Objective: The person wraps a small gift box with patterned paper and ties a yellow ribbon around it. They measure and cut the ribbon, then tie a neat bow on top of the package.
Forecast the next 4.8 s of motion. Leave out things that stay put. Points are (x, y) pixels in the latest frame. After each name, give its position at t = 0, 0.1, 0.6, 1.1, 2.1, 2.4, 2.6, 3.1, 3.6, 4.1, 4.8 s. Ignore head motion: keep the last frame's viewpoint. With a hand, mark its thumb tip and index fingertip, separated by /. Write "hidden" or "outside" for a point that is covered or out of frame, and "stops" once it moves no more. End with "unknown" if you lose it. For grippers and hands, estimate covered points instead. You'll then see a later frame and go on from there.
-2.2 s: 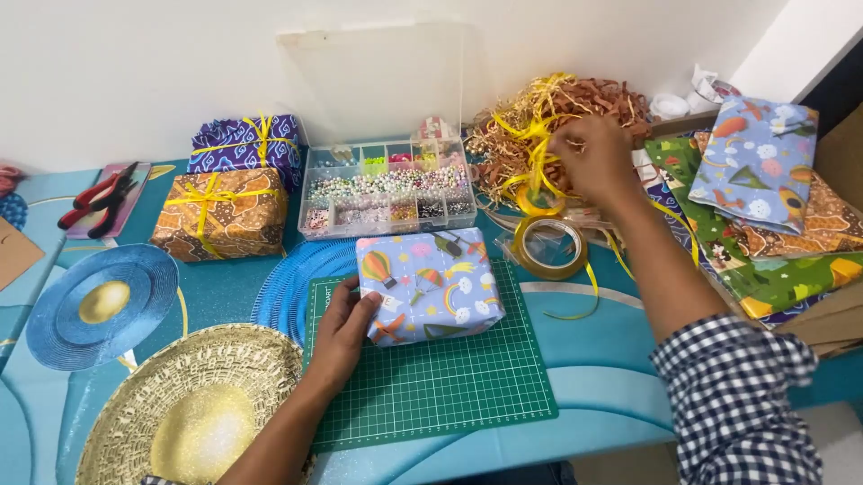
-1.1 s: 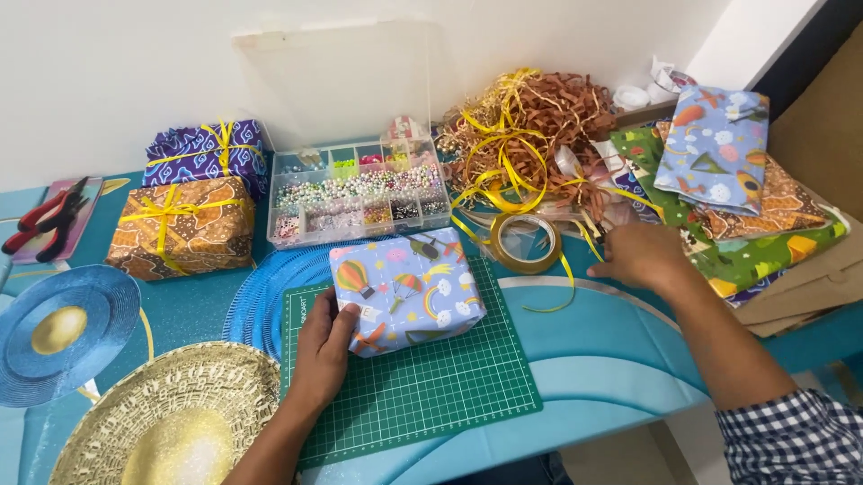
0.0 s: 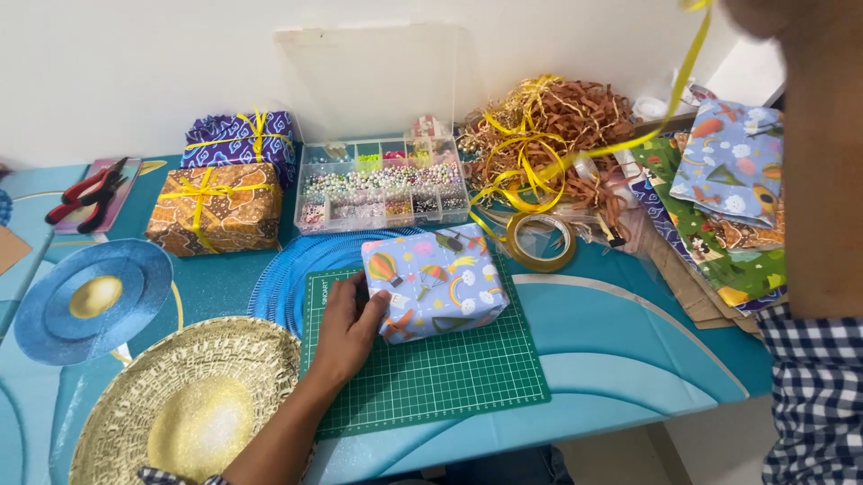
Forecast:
gift box in light blue patterned paper: (434, 283) (434, 283) (434, 283) (434, 283) (434, 283) (434, 283) (434, 283) (434, 283) (438, 279) (445, 258) (421, 266)
short yellow ribbon: (651, 120) (662, 93) (463, 221) (482, 196) (475, 330) (477, 331) (478, 336) (491, 339) (486, 340) (480, 327) (343, 322)
left hand: (380, 289)/(364, 274) (372, 284)/(351, 262) (397, 249)/(409, 274) (324, 246)/(335, 265) (326, 379)/(336, 371) (323, 371)/(333, 368) (328, 380)/(326, 387) (325, 374)/(338, 362) (334, 336)/(345, 326) (322, 311)/(327, 301) (315, 341)/(316, 337)

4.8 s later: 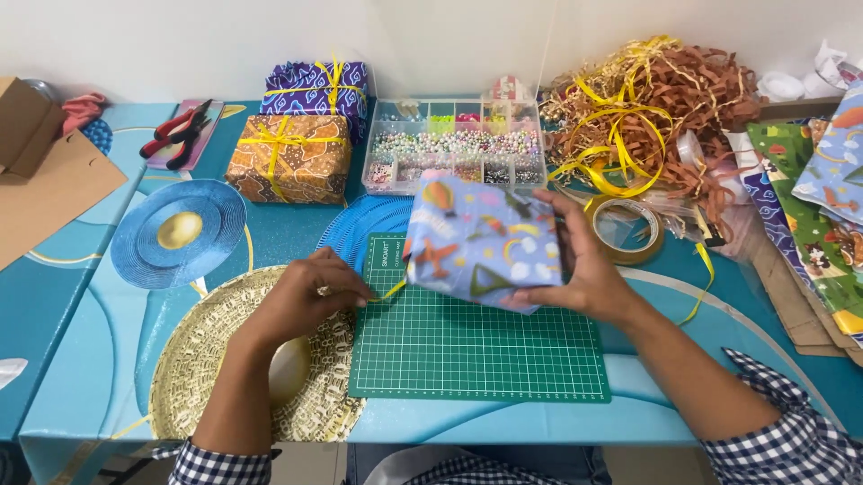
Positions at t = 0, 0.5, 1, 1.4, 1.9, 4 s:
gift box in light blue patterned paper: (485, 242) (468, 270) (472, 269) (478, 285) stops
short yellow ribbon: (396, 288) (370, 277) (459, 252) (564, 298) (557, 285) (686, 68)
long yellow ribbon: (620, 143) (620, 143) (620, 143) (620, 143) (620, 143) outside
left hand: (368, 302)/(369, 299) (369, 278)/(379, 267) (441, 271)/(439, 191) (440, 263)/(449, 225) (436, 265)/(438, 254) (454, 362)/(471, 244)
right hand: (518, 302)/(538, 193) (500, 326)/(514, 216) (506, 328)/(516, 212) (552, 319)/(555, 274) (579, 294)/(583, 295) outside

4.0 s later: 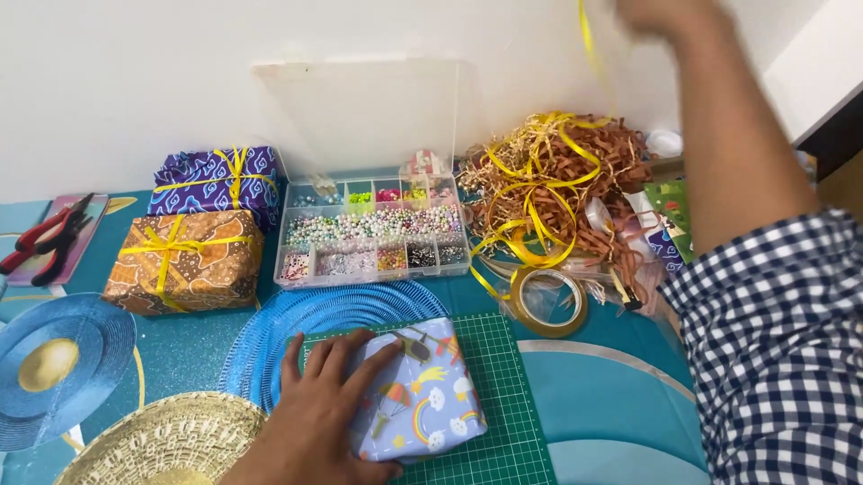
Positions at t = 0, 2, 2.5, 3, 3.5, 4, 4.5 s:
long yellow ribbon: (588, 34) (444, 185) (363, 184) (601, 295) (565, 422) (459, 371) (465, 471)
left hand: (395, 482)/(399, 348) (299, 351)/(320, 380) (264, 375)/(313, 388) (371, 377)/(385, 391) (454, 394)/(456, 402) (359, 367)/(399, 373) outside

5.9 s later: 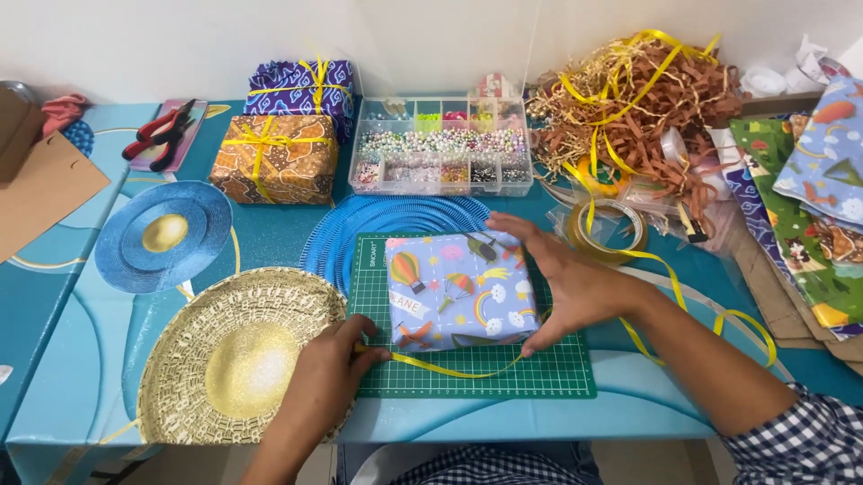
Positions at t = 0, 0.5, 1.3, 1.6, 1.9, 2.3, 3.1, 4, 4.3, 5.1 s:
gift box in light blue patterned paper: (461, 290) (449, 291) (456, 313) (452, 277) (454, 277) (445, 276) (441, 272) (441, 272) (441, 272) (462, 289)
long yellow ribbon: (485, 375) (657, 263) (639, 256) (552, 281) (544, 279) (526, 255) (493, 253) (504, 251) (500, 242) (497, 251)
left hand: (387, 352)/(373, 341) (370, 331)/(373, 329) (372, 303)/(423, 269) (371, 298)/(413, 257) (370, 294)/(416, 252) (357, 289)/(387, 241) (391, 255)/(372, 222) (403, 278)/(411, 266) (403, 270)/(410, 270) (435, 257)/(444, 228)
right hand: (524, 354)/(494, 223) (505, 365)/(493, 254) (553, 309)/(549, 303) (577, 281)/(572, 279) (568, 274)/(562, 271) (537, 245)/(532, 246) (498, 244)/(496, 248) (492, 261)/(496, 255) (479, 248)/(481, 247) (501, 240)/(491, 225)

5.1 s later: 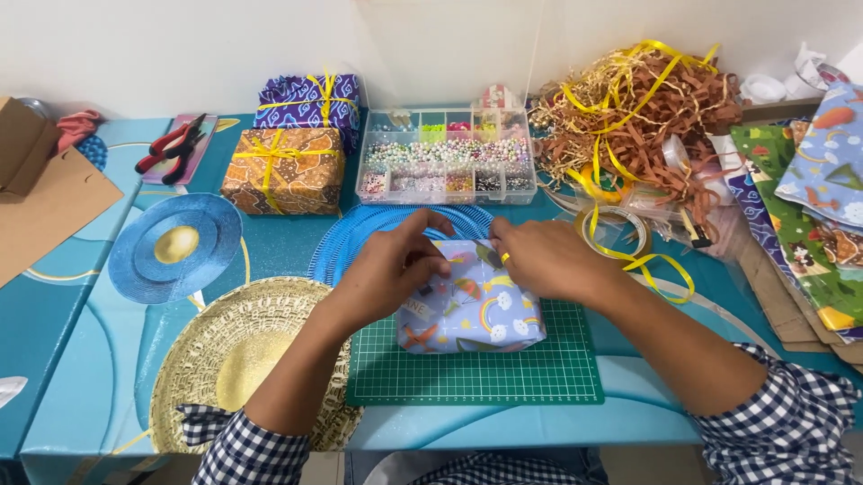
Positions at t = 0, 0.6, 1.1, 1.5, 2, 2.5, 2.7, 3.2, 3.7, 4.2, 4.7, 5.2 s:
gift box in light blue patterned paper: (471, 296) (480, 313) (487, 308) stops
long yellow ribbon: (504, 259) (499, 270) (509, 263) (500, 257) (497, 254) (495, 254) (496, 258) (494, 260) (503, 238) (528, 272) (500, 270) (497, 282)
left hand: (444, 265)/(452, 237) (485, 284)/(490, 259) (502, 276)/(501, 253) (496, 280)/(488, 245) (492, 273)/(478, 243) (492, 271)/(472, 239) (487, 261)/(466, 234) (455, 285)/(461, 287) (472, 264)/(478, 265) (479, 292)/(482, 297) (483, 286)/(486, 291) (476, 288)/(481, 289)
right hand: (508, 248)/(498, 233) (508, 269)/(501, 231) (516, 259)/(507, 236) (508, 250)/(496, 224) (510, 255)/(488, 245) (496, 269)/(477, 257) (489, 267)/(479, 263) (508, 263)/(500, 246) (534, 251)/(524, 242) (567, 266)/(584, 254) (524, 249)/(504, 237) (478, 262)/(470, 247)

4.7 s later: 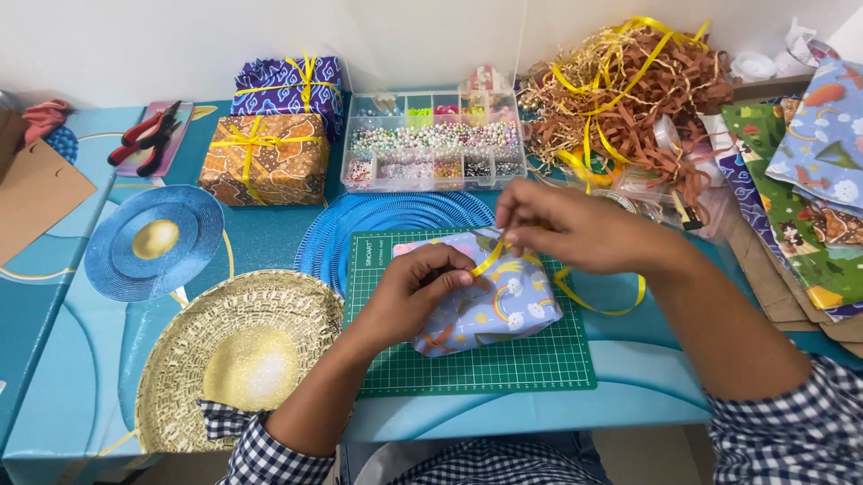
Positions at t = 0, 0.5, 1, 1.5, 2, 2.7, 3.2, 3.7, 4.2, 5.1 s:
long yellow ribbon: (491, 259) (488, 271) (501, 276) (500, 267) (510, 250) (514, 259) (543, 263) (538, 337) (623, 362) (481, 368)
left hand: (475, 275)/(477, 280) (467, 278)/(472, 278) (478, 283)/(480, 283) (476, 268)/(479, 267) (480, 260)/(485, 265) (483, 260)/(488, 261) (477, 252)/(484, 250) (474, 250)/(484, 235) (471, 252)/(487, 249) (476, 251)/(482, 252)
right hand: (515, 236)/(495, 224) (468, 251)/(460, 236) (465, 256)/(465, 231) (476, 246)/(481, 211) (535, 304)/(520, 220) (575, 225)/(565, 216) (638, 300)/(615, 291) (678, 397)/(651, 383) outside/(745, 431) (495, 258)/(491, 235)

